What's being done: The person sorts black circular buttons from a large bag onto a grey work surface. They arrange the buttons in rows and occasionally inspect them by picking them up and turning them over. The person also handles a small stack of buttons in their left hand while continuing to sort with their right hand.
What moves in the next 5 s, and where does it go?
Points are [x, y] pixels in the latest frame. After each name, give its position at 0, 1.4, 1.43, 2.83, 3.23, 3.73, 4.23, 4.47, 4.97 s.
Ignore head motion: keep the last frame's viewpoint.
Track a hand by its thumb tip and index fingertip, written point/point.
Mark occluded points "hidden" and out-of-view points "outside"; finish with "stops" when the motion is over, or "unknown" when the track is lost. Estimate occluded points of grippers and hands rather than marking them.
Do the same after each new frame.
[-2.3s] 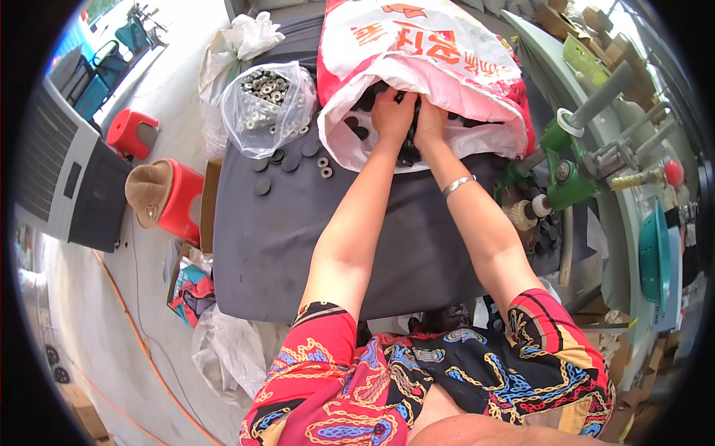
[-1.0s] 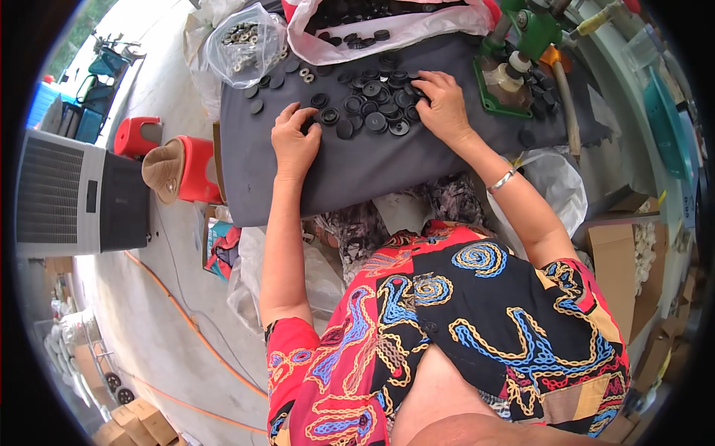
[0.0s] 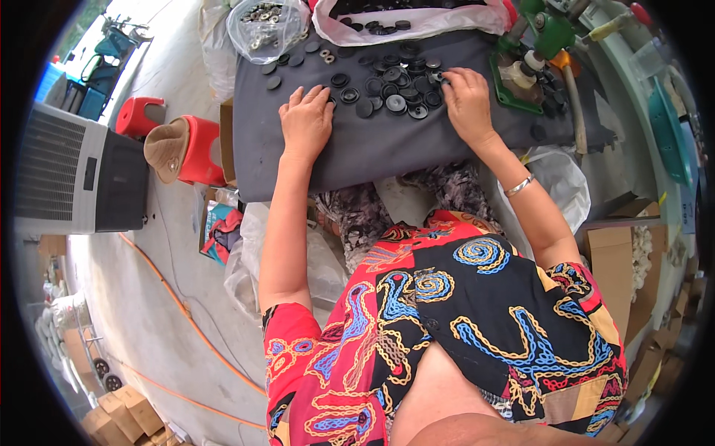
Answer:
left hand: [328, 105]/[326, 91] [304, 116]/[302, 107] [301, 116]/[299, 108] [304, 109]/[303, 106] [305, 114]/[305, 110] [278, 114]/[277, 105] [342, 5]/outside unknown
right hand: [446, 86]/[446, 74] [350, 86]/[354, 80] [345, 89]/[348, 84] [331, 86]/[334, 83] [332, 89]/[335, 85] [434, 61]/[434, 61] [437, 117]/[425, 100] [452, 136]/[443, 119] [469, 142]/[461, 128]

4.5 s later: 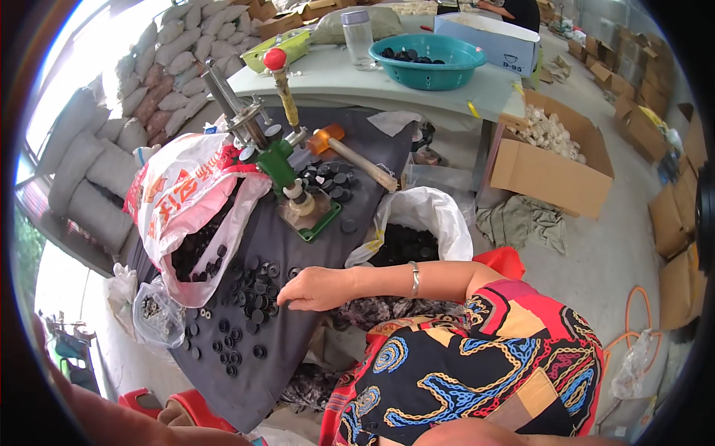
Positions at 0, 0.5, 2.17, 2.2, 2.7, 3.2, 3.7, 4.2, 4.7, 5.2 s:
right hand: [293, 310]/[281, 305] [306, 302]/[294, 298] [268, 315]/[264, 312] [266, 316]/[263, 312] [260, 328]/[258, 324] [250, 340]/[250, 336] [234, 297]/[231, 293] [225, 307]/[222, 301] [262, 309]/[252, 300] [265, 310]/[260, 303]

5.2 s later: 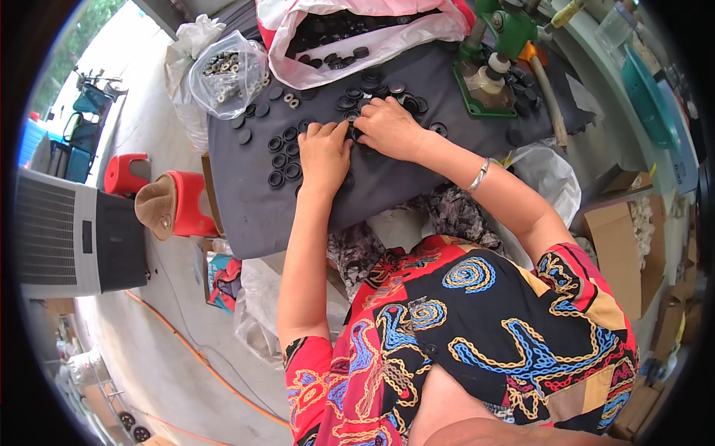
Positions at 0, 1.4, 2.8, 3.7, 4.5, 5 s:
left hand: [349, 141]/[347, 123] [315, 97]/[313, 86] [287, 104]/[288, 98] [354, 136]/[358, 116] [347, 133]/[349, 113] [329, 111]/[330, 100]
right hand: [364, 139]/[364, 128] [334, 79]/[326, 77] [334, 75]/[328, 60] [380, 127]/[378, 116] [383, 152]/[381, 135] [390, 139]/[384, 119]

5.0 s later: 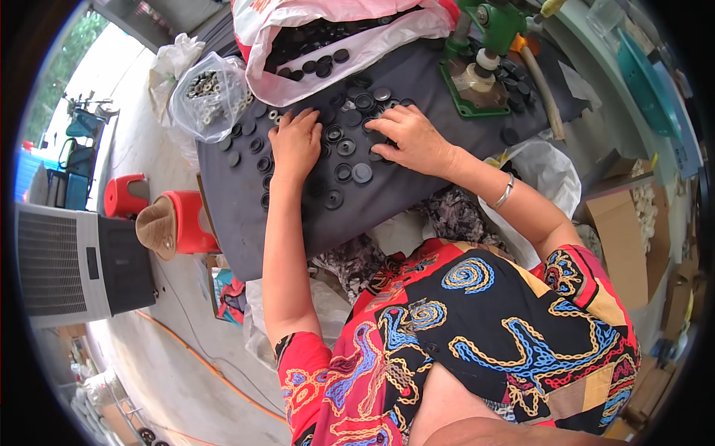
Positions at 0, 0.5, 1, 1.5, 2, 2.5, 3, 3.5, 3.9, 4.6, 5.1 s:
black round button: hidden hidden hidden hidden hidden [376, 153] [383, 183] hidden hidden hidden hidden
left hand: [316, 124]/[315, 112] [317, 115]/[317, 106] [291, 118]/[289, 116] [230, 171]/[229, 168] [241, 164]/[240, 161] [241, 164]/[241, 162] [242, 164]/[241, 162] [241, 167]/[241, 165] [235, 169]/[234, 167] stops
right hand: [379, 149]/[371, 129] [365, 153]/[353, 131] [363, 153]/[348, 128] [331, 156]/[334, 144] [321, 167]/[324, 160] [387, 161]/[381, 147] [393, 193]/[388, 179] [364, 179]/[363, 167] [351, 177]/[356, 174] [351, 182]/[357, 180] [352, 184]/[359, 180]

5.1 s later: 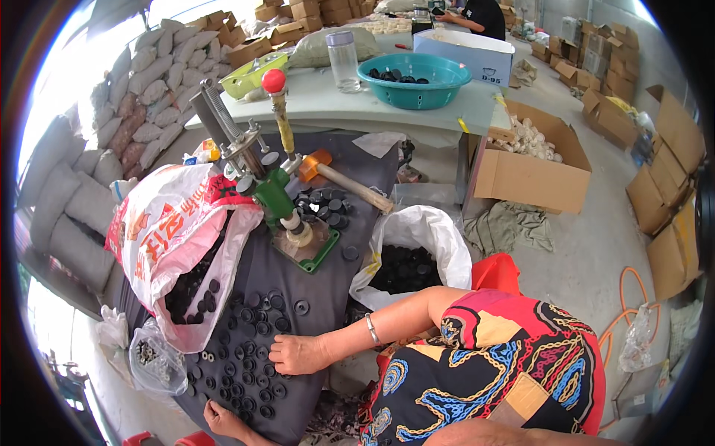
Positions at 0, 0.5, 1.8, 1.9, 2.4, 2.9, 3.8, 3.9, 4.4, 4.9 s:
black round button: hidden hidden [281, 321] [281, 321] [285, 321] [313, 339] stops
right hand: [289, 370]/[291, 364] [290, 372]/[292, 367] [301, 351]/[289, 351] [296, 341]/[286, 339] [295, 326]/[285, 319] [324, 342]/[310, 334] [282, 331]/[272, 331] [278, 332]/[275, 331] [256, 327]/[253, 320] [238, 321]/[240, 317]

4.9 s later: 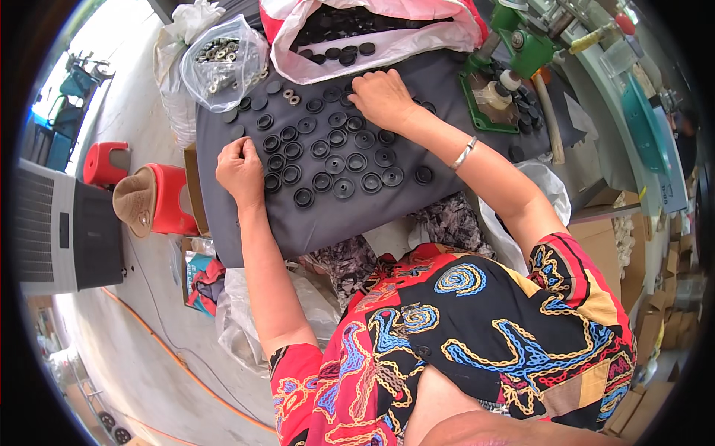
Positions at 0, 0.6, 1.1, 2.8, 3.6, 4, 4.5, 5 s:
right hand: [357, 96]/[361, 94] [340, 117]/[327, 115] [359, 101]/[340, 93] [366, 92]/[363, 87] [395, 88]/[393, 80] [388, 114]/[388, 112] [399, 119]/[400, 111] [411, 122]/[411, 112]

